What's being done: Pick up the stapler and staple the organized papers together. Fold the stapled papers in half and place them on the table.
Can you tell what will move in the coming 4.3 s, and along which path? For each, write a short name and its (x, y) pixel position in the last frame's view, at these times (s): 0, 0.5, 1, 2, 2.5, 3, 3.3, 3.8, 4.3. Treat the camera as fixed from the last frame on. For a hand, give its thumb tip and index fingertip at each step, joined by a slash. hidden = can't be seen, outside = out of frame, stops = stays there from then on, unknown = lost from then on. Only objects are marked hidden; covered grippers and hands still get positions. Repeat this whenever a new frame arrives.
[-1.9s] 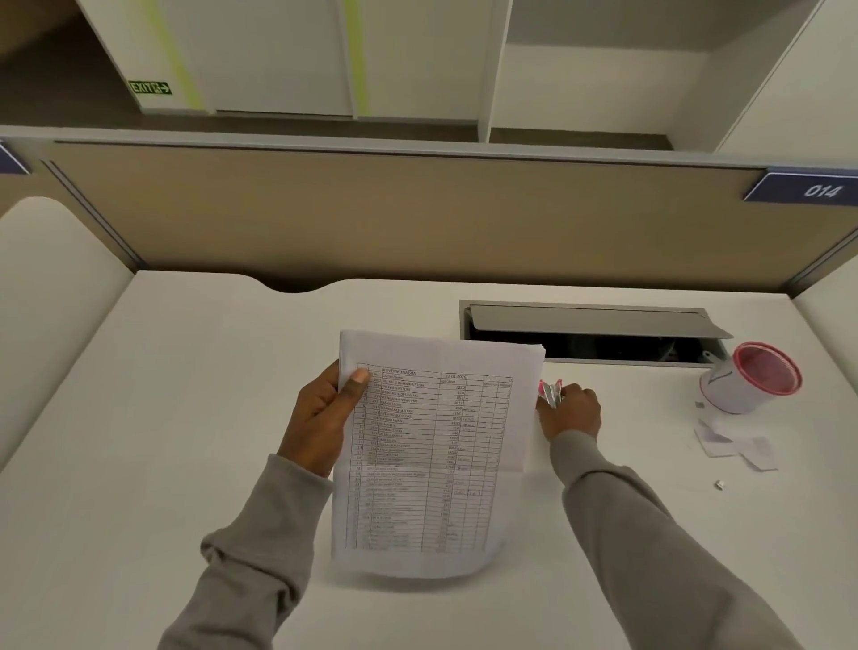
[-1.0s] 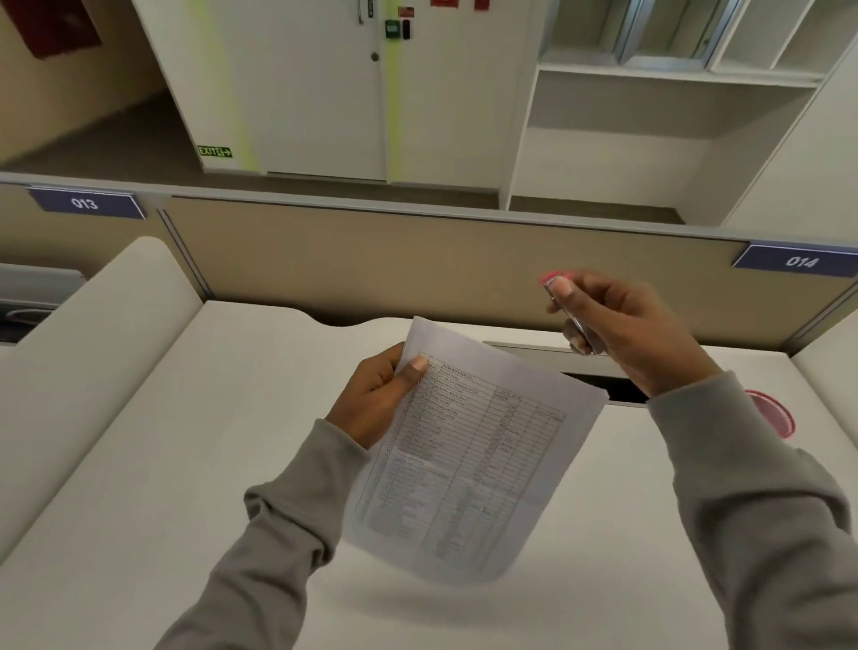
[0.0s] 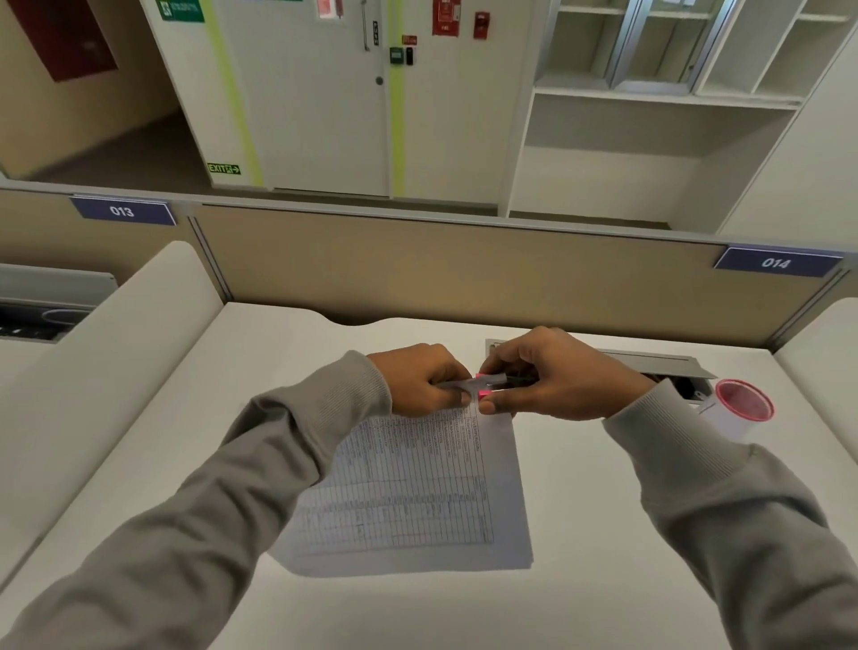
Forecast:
stack of printed white papers: (402, 476) (406, 486) (441, 490) (476, 404) (477, 396) (481, 403) (483, 401) (475, 466) (477, 461)
small pink and metal stapler: (500, 385) (517, 403) (560, 371) (561, 405) (555, 409) hidden hidden hidden hidden
left hand: (469, 393)/(454, 408) (489, 410)/(479, 424) (482, 393)/(487, 393) (429, 341)/(436, 346) (444, 355)/(448, 360) (432, 342)/(438, 347) (416, 337)/(420, 335) (422, 425)/(424, 414) (420, 427)/(426, 414)
right hand: (478, 399)/(479, 382) (497, 418)/(496, 404) (554, 345)/(533, 346) (549, 402)/(557, 403) (551, 408)/(556, 418) (587, 356)/(535, 369) (538, 386)/(534, 364) (522, 438)/(525, 421) (531, 436)/(543, 422)

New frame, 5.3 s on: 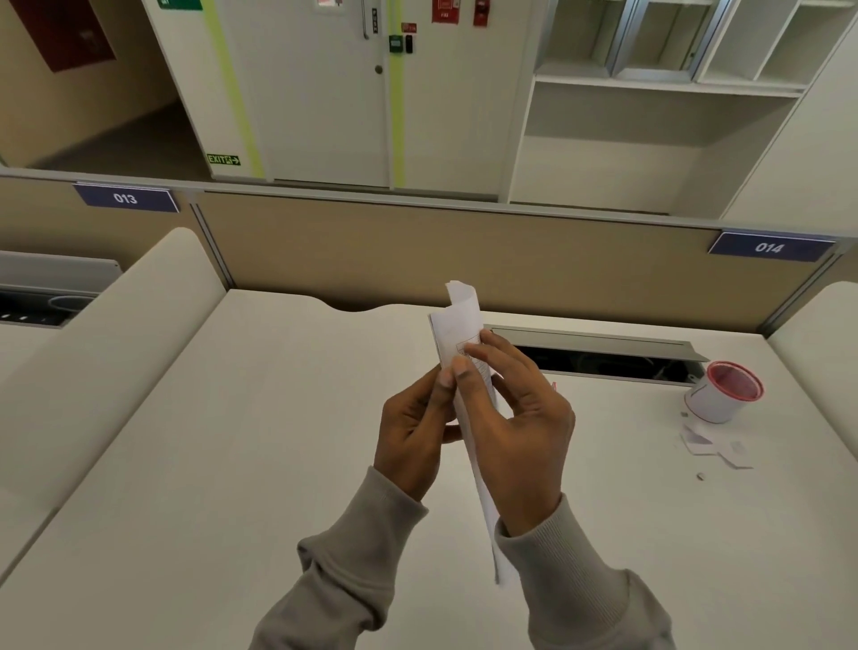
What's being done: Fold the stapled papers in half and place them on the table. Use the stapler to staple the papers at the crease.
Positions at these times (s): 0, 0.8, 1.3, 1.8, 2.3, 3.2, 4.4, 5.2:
stack of printed white papers: (472, 409) (470, 430) (471, 422) (477, 412) (459, 414) (432, 485) (430, 484) (412, 493)
small pink and metal stapler: hidden (554, 388) (554, 388) (554, 388) (554, 388) (554, 388) (551, 380) (534, 404)
left hand: (446, 383)/(459, 355) (459, 357)/(473, 342) (436, 357)/(419, 334) (407, 363)/(408, 349) (393, 366)/(391, 356) (410, 423)/(399, 423) (501, 469)/(485, 428) (517, 436)/(515, 420)
right hand: (463, 366)/(477, 341) (474, 380)/(487, 341) (528, 358)/(514, 343) (564, 337)/(549, 331) (553, 352)/(537, 342) (487, 479)/(491, 478) (567, 416)/(544, 407) (518, 439)/(517, 428)

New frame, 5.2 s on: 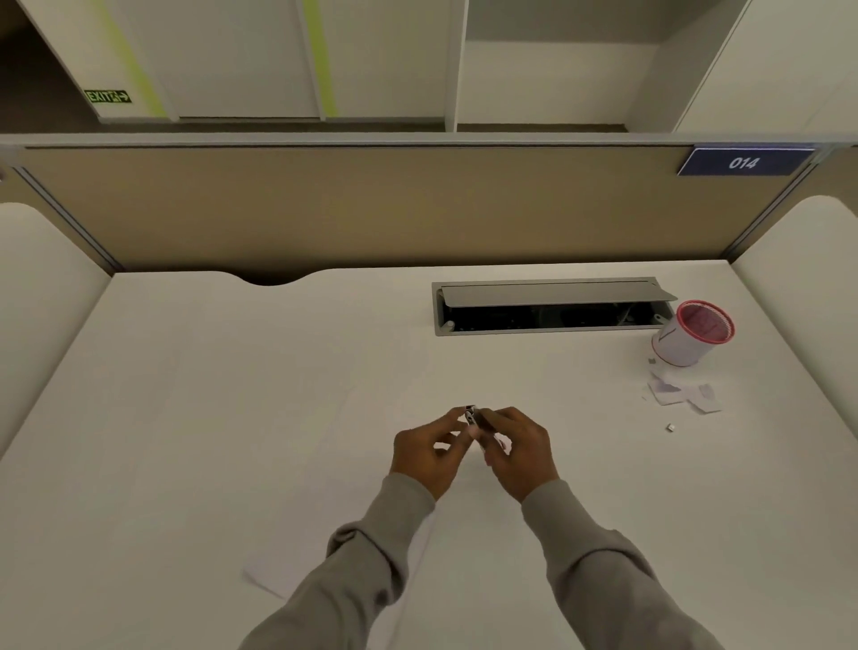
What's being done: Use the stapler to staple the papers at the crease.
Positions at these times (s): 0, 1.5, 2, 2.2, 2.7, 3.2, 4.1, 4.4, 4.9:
stack of printed white papers: (355, 516) (347, 501) stops
small pink and metal stapler: (483, 425) (475, 460) (469, 459) stops
left hand: (473, 429)/(470, 408) (449, 476)/(445, 433) (451, 471)/(446, 436) stops
right hand: (476, 428)/(474, 415) (484, 458)/(470, 450) (476, 453)/(461, 448) (470, 453)/(457, 446) (473, 449)/(457, 442) (465, 456)/(454, 449) (471, 457)/(456, 452) stops

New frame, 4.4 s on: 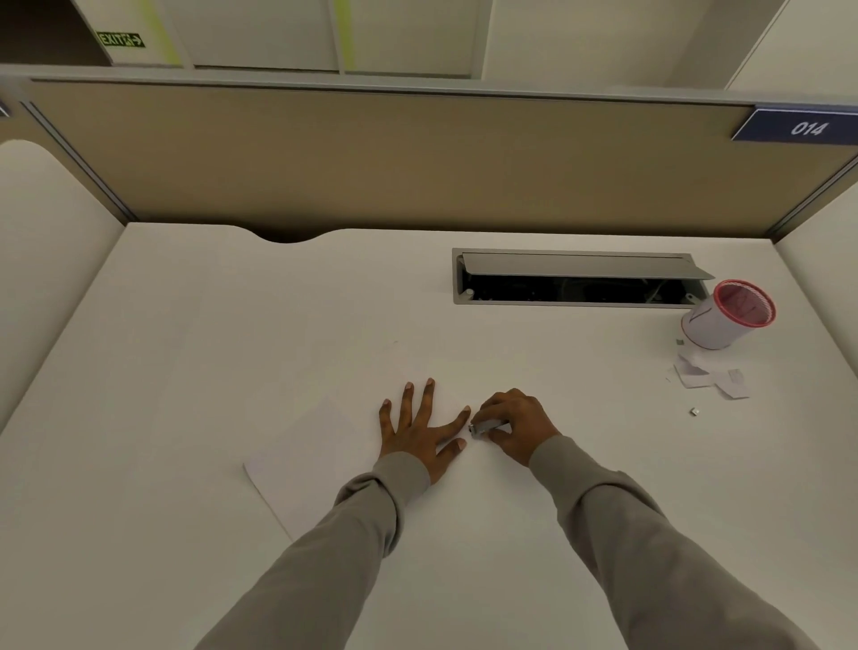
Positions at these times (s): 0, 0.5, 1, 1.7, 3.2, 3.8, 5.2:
right hand: (484, 432)/(474, 424) (487, 431)/(470, 423) (492, 431)/(480, 428) (485, 434)/(472, 430) (486, 431)/(469, 424) (487, 429)/(467, 425) (487, 419)/(479, 407)

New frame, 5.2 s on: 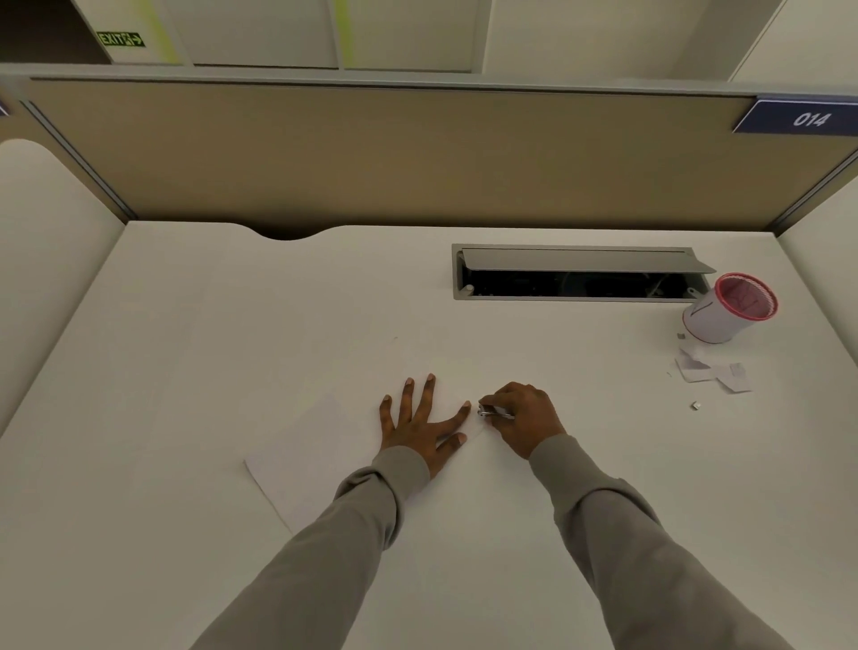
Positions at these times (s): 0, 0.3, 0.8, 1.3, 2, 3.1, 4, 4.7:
stack of printed white papers: (357, 457) (357, 460) (370, 498) (434, 533) (437, 539) stops
small pink and metal stapler: (495, 411) (503, 418) (493, 437) (481, 442) (460, 436) (448, 427) stops
left hand: (462, 431)/(465, 397) (463, 428)/(456, 389) (461, 424)/(427, 386) (447, 421)/(400, 408) (447, 458)/(425, 406) stops
right hand: (487, 414)/(479, 402) (495, 423)/(490, 408) (482, 440)/(483, 425) (471, 445)/(471, 433) (460, 438)/(457, 433) (447, 424)/(445, 417) (446, 421)/(445, 416) (446, 430)/(441, 418)

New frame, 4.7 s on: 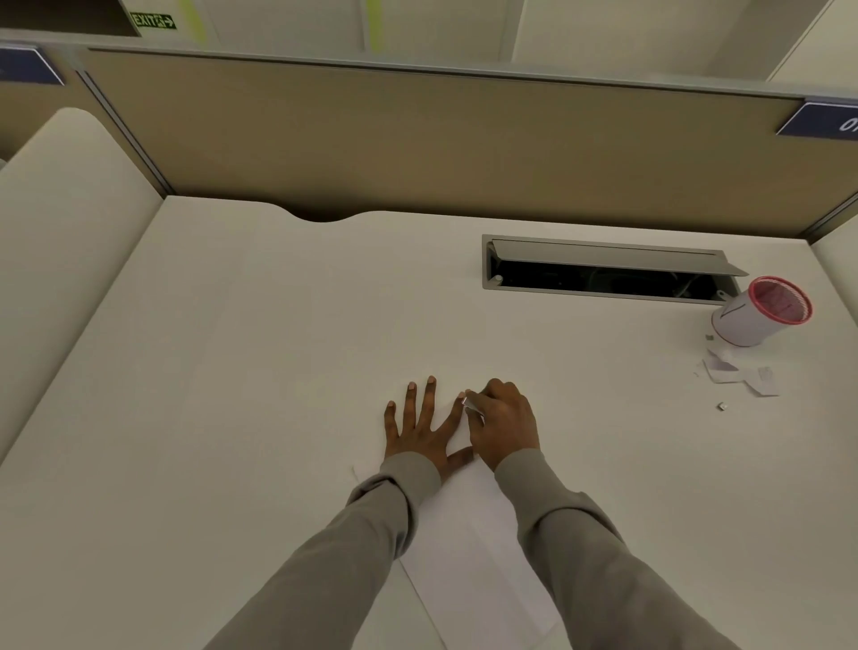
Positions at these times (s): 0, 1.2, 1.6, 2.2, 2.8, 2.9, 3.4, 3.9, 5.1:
small pink and metal stapler: (475, 409) (480, 413) (474, 410) (473, 410) (486, 404) (490, 404) (475, 408) (483, 406) (498, 424)
left hand: (478, 445)/(458, 391) (480, 446)/(458, 391) (477, 446)/(457, 392) (477, 446)/(458, 392) (481, 446)/(458, 390) (481, 446)/(458, 390) (476, 446)/(457, 392) (479, 447)/(458, 391) (481, 447)/(466, 409)
right hand: (474, 413)/(469, 402) (478, 410)/(476, 411) (472, 403)/(471, 403) (471, 406)/(471, 409) (478, 395)/(481, 398) (482, 391)/(485, 395) (470, 405)/(469, 401) (473, 398)/(472, 404) (497, 427)/(498, 429)

